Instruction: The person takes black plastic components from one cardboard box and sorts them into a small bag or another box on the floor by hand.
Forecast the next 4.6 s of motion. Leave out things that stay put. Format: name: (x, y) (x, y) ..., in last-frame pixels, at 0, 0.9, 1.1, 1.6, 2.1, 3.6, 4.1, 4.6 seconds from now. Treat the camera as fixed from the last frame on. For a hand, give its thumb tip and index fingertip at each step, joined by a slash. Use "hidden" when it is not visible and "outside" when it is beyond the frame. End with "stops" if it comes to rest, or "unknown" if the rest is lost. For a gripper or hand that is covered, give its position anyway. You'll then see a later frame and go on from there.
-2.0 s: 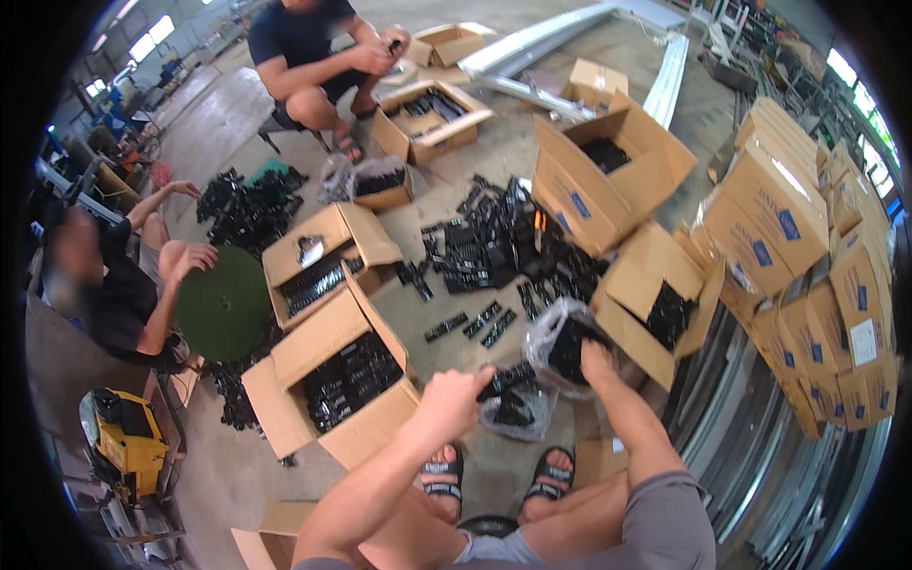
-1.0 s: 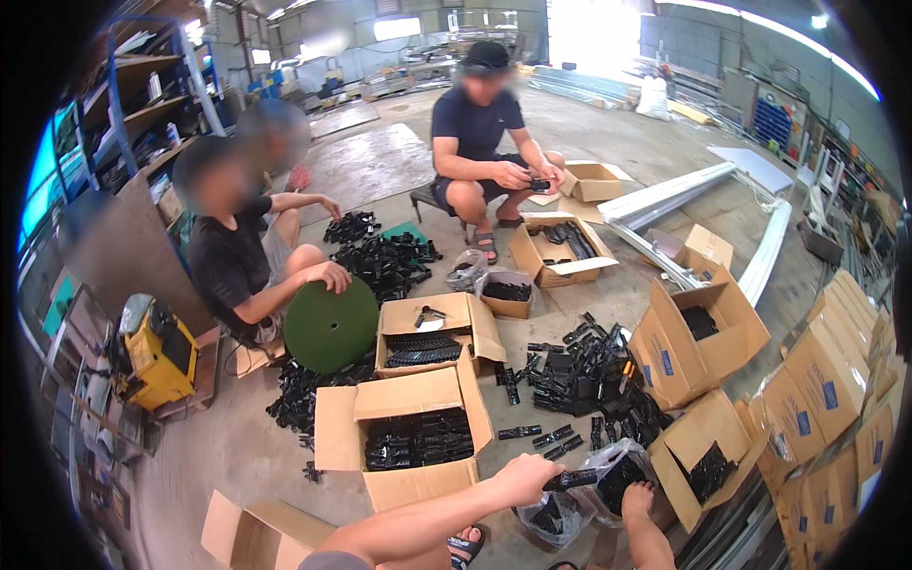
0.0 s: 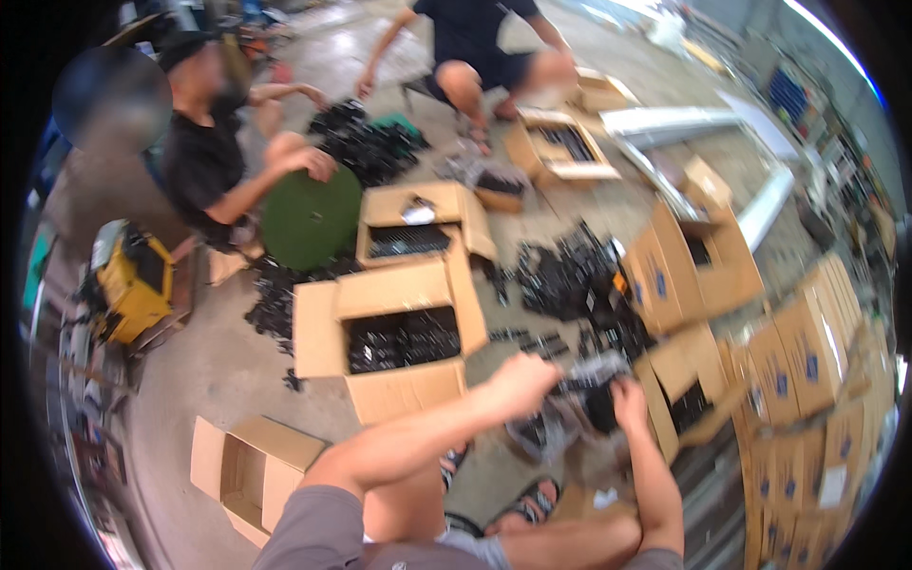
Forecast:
black pipe joint clamp: (573, 382) (569, 409) (568, 403) (575, 369) (572, 359) (588, 377) (596, 393) (596, 400)
left hand: (534, 394)/(551, 383) (540, 411)/(562, 398) (538, 407)/(563, 392) (554, 403)/(583, 345) (560, 399)/(572, 333) (574, 419)/(584, 347) (578, 436)/(594, 363) (580, 439)/(597, 367)
right hand: (615, 384)/(615, 384) (582, 411)/(587, 406) (580, 409)/(586, 401) (603, 399)/(601, 397) (524, 426)/(526, 421) (627, 379)/(626, 367) (620, 393)/(624, 380) (622, 399)/(626, 387)

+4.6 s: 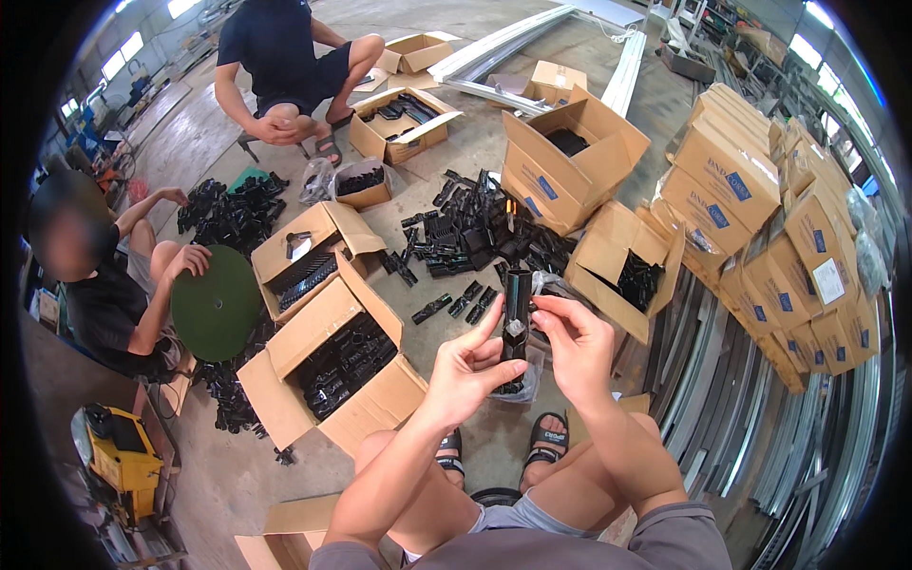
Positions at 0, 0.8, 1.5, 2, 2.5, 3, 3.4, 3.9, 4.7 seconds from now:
black pipe joint clamp: (514, 326) (517, 331) (526, 333) (525, 340) (484, 327) (516, 353) (524, 349) stops
left hand: (521, 369)/(499, 295) (520, 378)/(502, 303) (526, 381)/(511, 307) (489, 351)/(504, 304) (491, 325)/(489, 306) (522, 373)/(510, 339) (525, 371)/(516, 338) (528, 373)/(519, 338) (524, 375)/(524, 320)
right hand: (539, 313)/(537, 299) (539, 319)/(544, 307) (546, 312)/(553, 314) (538, 333)/(536, 324) (498, 374)/(509, 342) (529, 342)/(524, 311) (542, 334)/(539, 308) (542, 336)/(538, 313) (547, 328)/(540, 308)

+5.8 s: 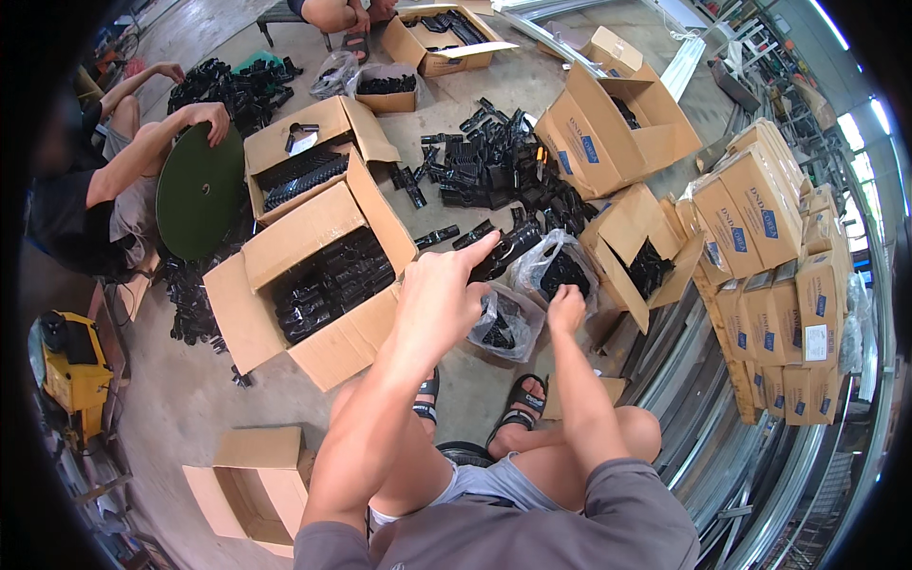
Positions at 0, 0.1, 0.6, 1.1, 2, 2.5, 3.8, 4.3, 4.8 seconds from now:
black pipe joint clamp: (504, 252) (505, 257) (525, 251) (520, 242) (520, 257) (515, 257) (492, 253) (540, 242) (574, 283)
left hand: (481, 290)/(494, 236) (480, 287)/(496, 237) (495, 288)/(511, 240) (493, 280)/(505, 230) (498, 283)/(507, 232) (495, 282)/(508, 233) (498, 280)/(502, 240) (535, 272)/(525, 221) (575, 314)/(561, 260)
right hand: (561, 285)/(563, 290) (568, 292)/(572, 292) (560, 302)/(565, 292) (559, 206)/(562, 199) (536, 260)/(534, 255) (534, 255)/(531, 248) (484, 331)/(486, 327) (583, 250)/(580, 232) (600, 278)/(604, 260)

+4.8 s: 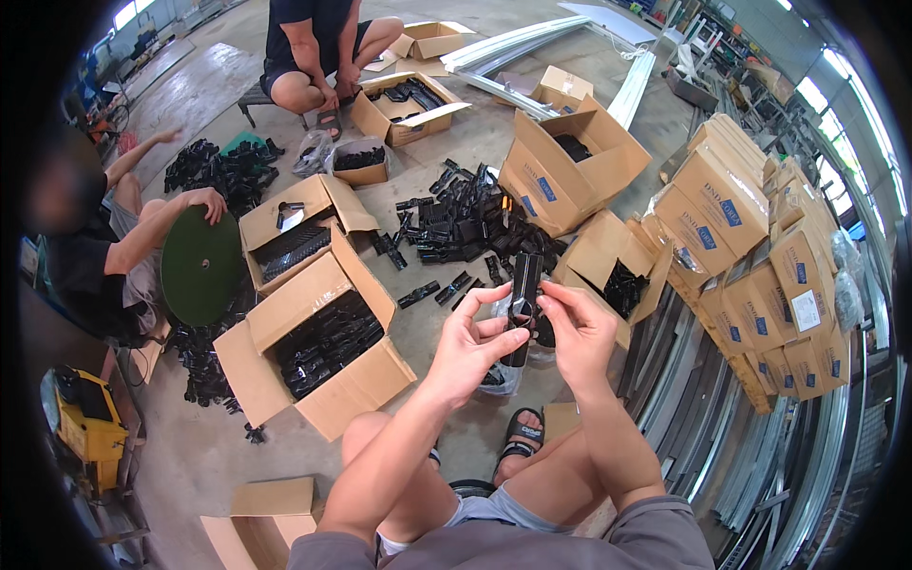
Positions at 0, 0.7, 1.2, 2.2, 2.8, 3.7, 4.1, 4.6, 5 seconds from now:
black pipe joint clamp: (522, 306) (531, 315) (529, 316) (512, 327) (482, 309) (510, 323) stops
left hand: (524, 332)/(508, 289) (532, 347)/(518, 300) (529, 349)/(516, 301) (501, 356)/(488, 305) (462, 342)/(450, 289) (504, 355)/(489, 304) stops
right hand: (545, 298)/(546, 282) (552, 305)/(556, 300) (552, 312)/(554, 296) (541, 320)/(547, 314) (514, 305)/(519, 309) (538, 318)/(544, 306) stops

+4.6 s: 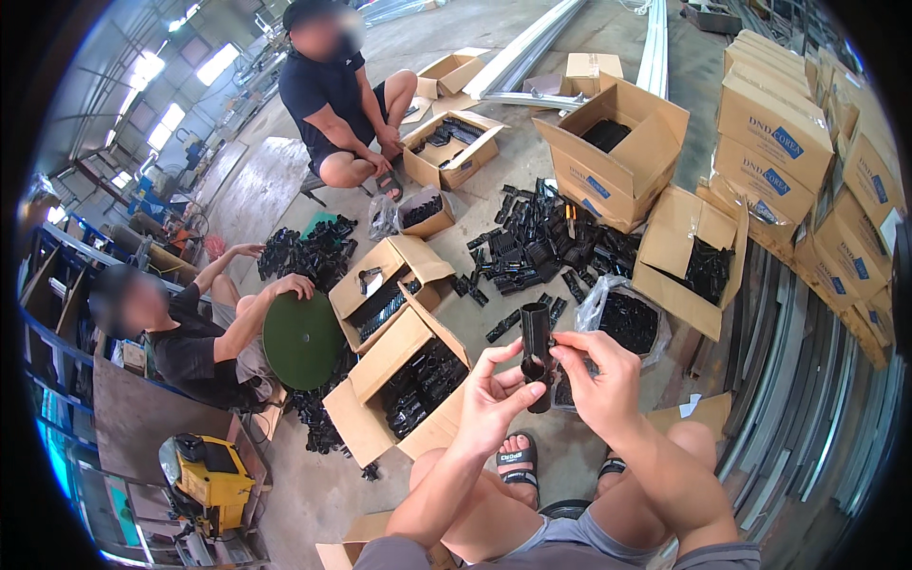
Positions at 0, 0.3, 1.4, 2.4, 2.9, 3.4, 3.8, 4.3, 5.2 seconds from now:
black pipe joint clamp: (536, 359) (539, 358) (551, 361) (400, 408) hidden hidden hidden hidden hidden
black pipe joint clamp: (543, 302) (543, 302) (543, 302) (543, 302) (543, 302) (543, 302) (543, 302) (538, 314) (614, 287)
left hand: (539, 387)/(521, 344) (542, 388)/(525, 344) (550, 393)/(537, 347) (406, 414)/(401, 390) (417, 383)/(407, 378) (421, 373)/(423, 380) (534, 355)/(530, 348) (547, 342)/(527, 329) (603, 297)/(608, 291)
right hand: (560, 347)/(562, 335) (565, 348)/(564, 337) (569, 352)/(576, 350) (608, 320)/(602, 345) (589, 324)/(590, 343) (577, 334)/(582, 342) (583, 332)/(587, 338) (538, 380)/(548, 381) (624, 300)/(636, 284)

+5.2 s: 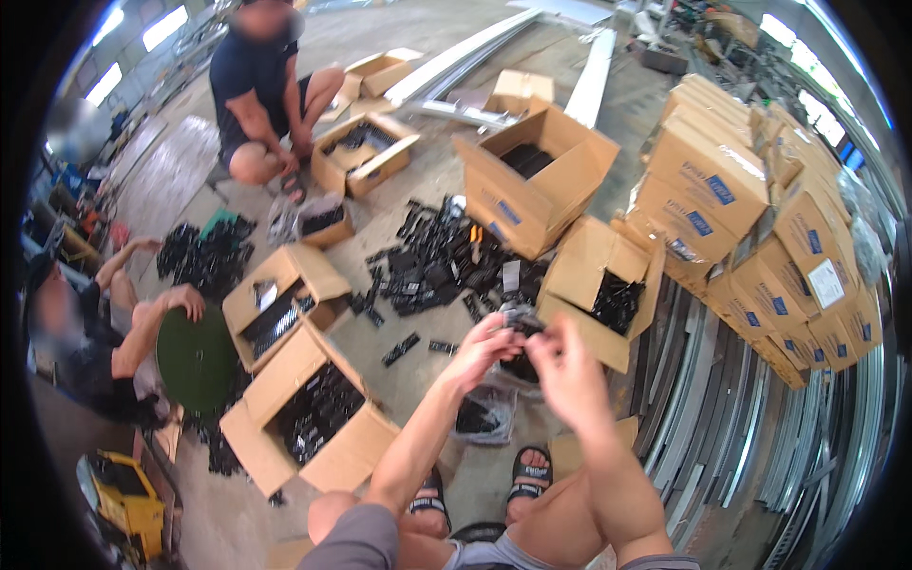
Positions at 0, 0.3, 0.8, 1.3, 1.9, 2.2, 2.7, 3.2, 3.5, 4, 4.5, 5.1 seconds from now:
black pipe joint clamp: (522, 323) (591, 343) (566, 358) (550, 354) (513, 396) (509, 405) (500, 403) (499, 405) (497, 412) (423, 386) (478, 389) (465, 380)
black pipe joint half: (400, 349) (400, 349) (404, 353) (454, 294) hidden hidden hidden hidden hidden hidden hidden hidden
left hand: (508, 330)/(513, 324) (546, 358)/(551, 357) (402, 361)/(393, 349) (451, 317)/(449, 313) (499, 418)/(498, 392) (499, 421)/(494, 393) (501, 444)/(485, 378) (500, 448)/(485, 374) (493, 454)/(486, 379) (437, 409)/(429, 345) (476, 422)/(483, 360) (460, 407)/(467, 344)
right hand: (535, 343)/(546, 324) (600, 322)/(587, 322) (596, 331)/(564, 331) (553, 338)/(551, 329) (513, 388)/(513, 367) (506, 399)/(504, 380) (498, 399)/(497, 379) (496, 400)/(495, 382) (513, 392)/(507, 372) (528, 352)/(533, 350) (523, 362)/(527, 354) (531, 320)/(535, 317)

